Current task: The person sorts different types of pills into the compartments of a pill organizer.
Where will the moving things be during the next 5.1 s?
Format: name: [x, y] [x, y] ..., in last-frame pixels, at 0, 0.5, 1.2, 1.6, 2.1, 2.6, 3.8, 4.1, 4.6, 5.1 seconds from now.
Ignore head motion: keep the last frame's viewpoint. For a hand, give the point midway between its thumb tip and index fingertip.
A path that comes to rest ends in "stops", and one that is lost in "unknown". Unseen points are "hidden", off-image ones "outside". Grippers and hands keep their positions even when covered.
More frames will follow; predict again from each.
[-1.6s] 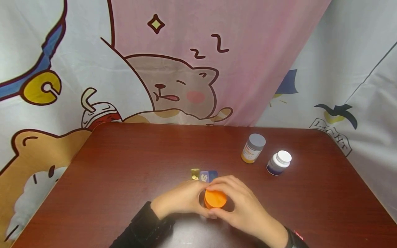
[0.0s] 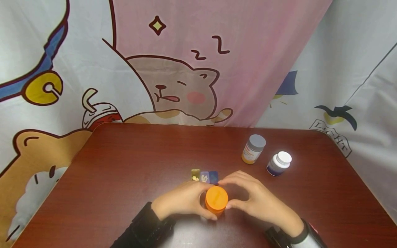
right hand: [221, 197] [210, 205] [213, 205] [221, 199] [212, 205] [206, 203] [214, 205] [209, 205] [206, 202] [214, 205]

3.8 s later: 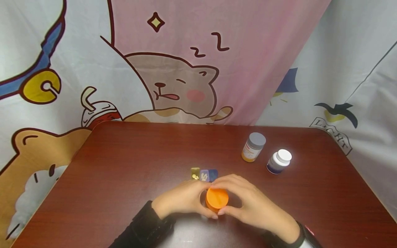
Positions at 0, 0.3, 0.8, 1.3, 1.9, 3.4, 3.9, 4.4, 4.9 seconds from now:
orange pill bottle with cap: [216, 200] [216, 201] [216, 200] [217, 201] [217, 201] [222, 191] [234, 160] [224, 148] [226, 149]
left hand: [218, 209] [218, 209] [217, 208] [220, 208] [219, 209] [220, 198] [214, 190] [207, 181] [195, 163]
right hand: [214, 203] [208, 203] [206, 201] [214, 203] [217, 200] [219, 188] [235, 156] [226, 142] [227, 143]

